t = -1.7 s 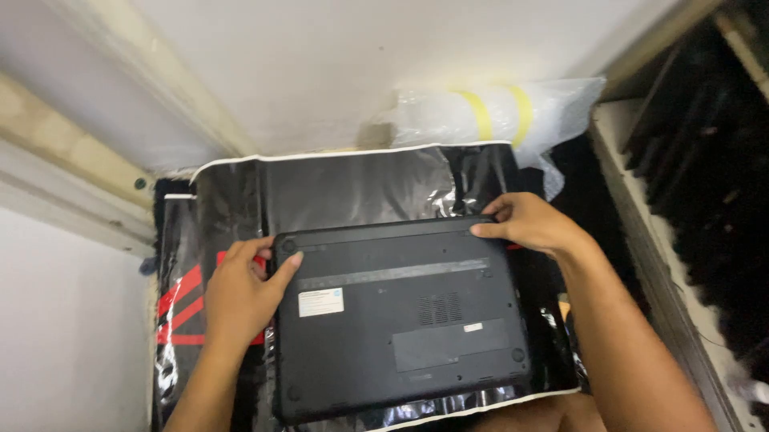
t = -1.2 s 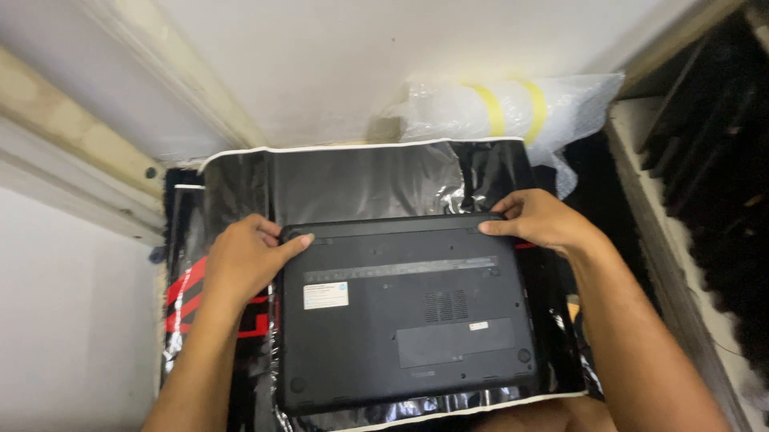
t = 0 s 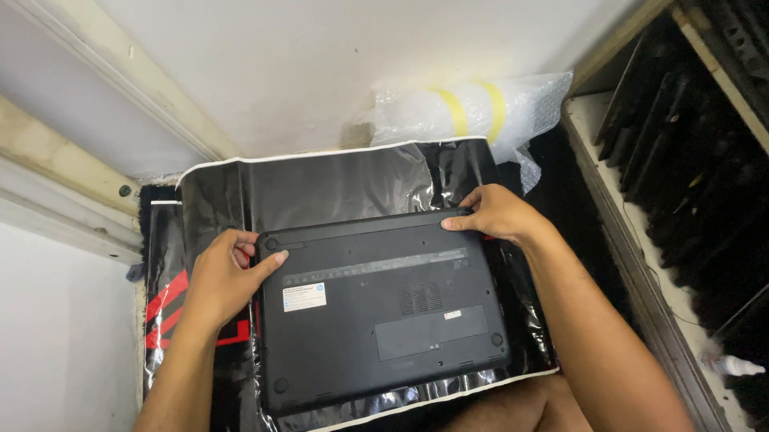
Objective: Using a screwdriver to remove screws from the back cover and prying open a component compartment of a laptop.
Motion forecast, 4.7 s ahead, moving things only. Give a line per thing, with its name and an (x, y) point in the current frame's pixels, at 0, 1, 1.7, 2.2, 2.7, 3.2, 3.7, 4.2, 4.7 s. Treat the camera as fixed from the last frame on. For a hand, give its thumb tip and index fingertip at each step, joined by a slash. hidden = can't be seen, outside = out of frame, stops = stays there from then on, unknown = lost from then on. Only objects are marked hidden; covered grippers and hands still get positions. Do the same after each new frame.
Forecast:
left hand: (281, 261)/(254, 246) (279, 261)/(252, 246) (279, 264)/(254, 246) (297, 243)/(263, 220) (418, 226)/(407, 217) (424, 224)/(411, 215) (421, 222)/(407, 214) stops
right hand: (445, 228)/(465, 215) (448, 228)/(465, 211) (447, 231)/(468, 213) (448, 231)/(467, 212) (447, 232)/(467, 215) (467, 224)/(480, 219) (546, 312)/(546, 307) (573, 301)/(586, 282) (598, 301)/(568, 287)

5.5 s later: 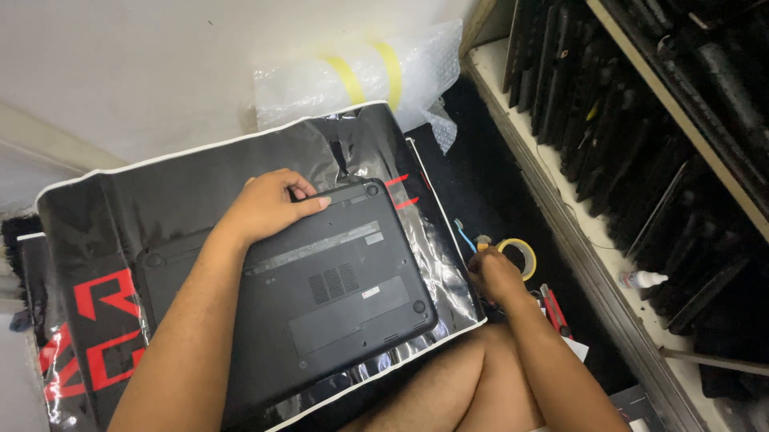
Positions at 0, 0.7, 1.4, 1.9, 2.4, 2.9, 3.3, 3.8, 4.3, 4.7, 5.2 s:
red and black precision screwdriver: hidden hidden (473, 193) (378, 146) (426, 174) (416, 183) stops
left hand: (321, 206)/(310, 200) (325, 206)/(313, 200) (326, 206)/(316, 199) (327, 208)/(316, 201) (324, 207)/(315, 200) (325, 207)/(316, 200) (323, 206)/(315, 198) (326, 208)/(317, 200) (324, 206)/(317, 198) (326, 199)/(326, 188) (339, 202)/(332, 191)
right hand: (470, 275)/(471, 268) (482, 270)/(478, 263) (463, 208)/(455, 202) (370, 159)/(376, 141) (397, 173)/(389, 169) (377, 193)/(393, 185) (377, 192)/(388, 186) (369, 193)/(381, 190) (362, 195)/(376, 192) stops

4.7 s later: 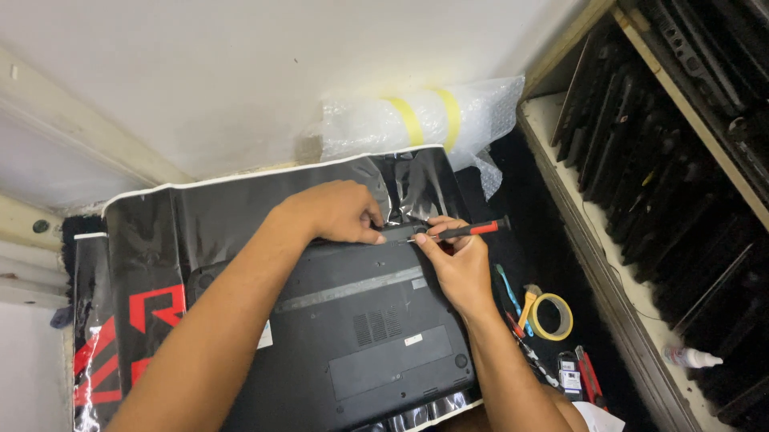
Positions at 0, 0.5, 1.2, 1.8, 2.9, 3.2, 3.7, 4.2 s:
long black laptop battery: (317, 246) (321, 243) (321, 244) (321, 244) (320, 247) (325, 245) (329, 229) (323, 235)
left hand: (377, 236)/(375, 223) (389, 240)/(381, 227) (387, 236)/(370, 232) (388, 239)/(370, 234) (369, 243)/(371, 223) (384, 244)/(372, 233) (383, 231)/(363, 214) (338, 245)/(337, 219)

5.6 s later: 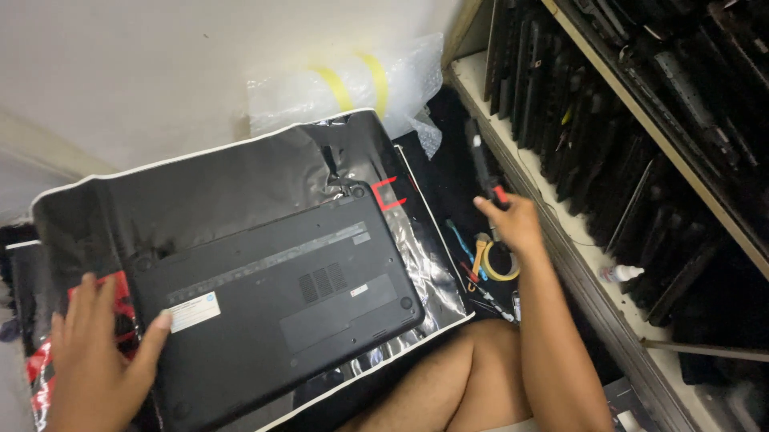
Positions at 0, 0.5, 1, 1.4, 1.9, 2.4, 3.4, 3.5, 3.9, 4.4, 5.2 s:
long black laptop battery: (482, 162) (453, 179) (457, 190) stops
red and black precision screwdriver: (500, 198) (461, 192) (468, 187) (451, 225) (446, 239) (446, 239) hidden hidden hidden hidden hidden
black and white screwdriver: (488, 298) (488, 298) (488, 298) (488, 298) (488, 298) (500, 306) (536, 284) (532, 292) (455, 300) (436, 294) (369, 323)
left hand: (166, 328)/(111, 286) (169, 329)/(119, 281) (176, 325)/(126, 282) (175, 326)/(126, 281) (171, 327)/(121, 283) (170, 325)/(119, 278) (178, 322)/(126, 285) (179, 325)/(140, 279) (344, 357)/(341, 308) (372, 349)/(359, 293) (338, 364)/(339, 334)
right hand: (481, 205)/(491, 216) (457, 198)/(472, 194) (470, 195)/(476, 191) (448, 240)/(454, 230) (481, 243)/(479, 240) (488, 302)/(497, 292) (549, 289)/(551, 274) (548, 299)/(545, 280) (469, 282)/(506, 242) (448, 280)/(489, 243) (384, 306)/(406, 262)

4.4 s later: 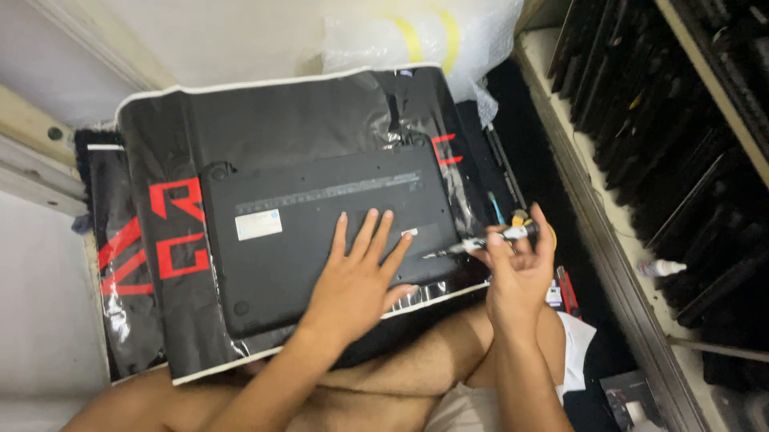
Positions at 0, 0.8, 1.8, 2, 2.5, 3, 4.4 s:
black and white screwdriver: (493, 240) (440, 242) (413, 248) (412, 248) (409, 255) (408, 257) (417, 254)
left hand: (413, 289)/(407, 237) (382, 295)/(386, 269) (410, 259)/(406, 254) (410, 258)/(409, 255) (415, 261)/(395, 253) (406, 265)/(394, 250) (424, 255)/(405, 252)
right hand: (495, 238)/(541, 210) (434, 249)/(466, 207) (398, 248)/(403, 227) (398, 249)/(401, 229) (403, 257)/(393, 239) (405, 260)/(386, 245) (396, 253)/(416, 240)

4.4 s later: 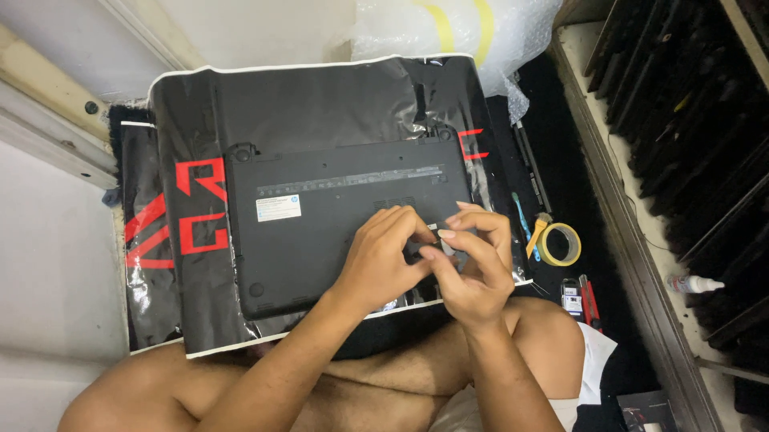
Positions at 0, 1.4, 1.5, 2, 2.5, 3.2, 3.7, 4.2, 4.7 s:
black and white screwdriver: (442, 246) (432, 246) (433, 248) (434, 252) (435, 249) (424, 259) (432, 243) (428, 248) (437, 247)
left hand: (447, 249)/(428, 244) (436, 259)/(424, 244) (443, 260)/(421, 242) (435, 259)/(424, 247) (434, 259)/(436, 247) (432, 257)/(430, 243) (429, 260)/(434, 248) (439, 256)/(425, 242) (431, 263)/(428, 222)
right hand: (419, 245)/(440, 232) (434, 251)/(423, 230) (423, 251)/(424, 233) (437, 254)/(420, 239) (440, 257)/(429, 241) (433, 281)/(412, 250) (439, 246)/(424, 226) (434, 251)/(424, 243) (427, 254)/(428, 238)

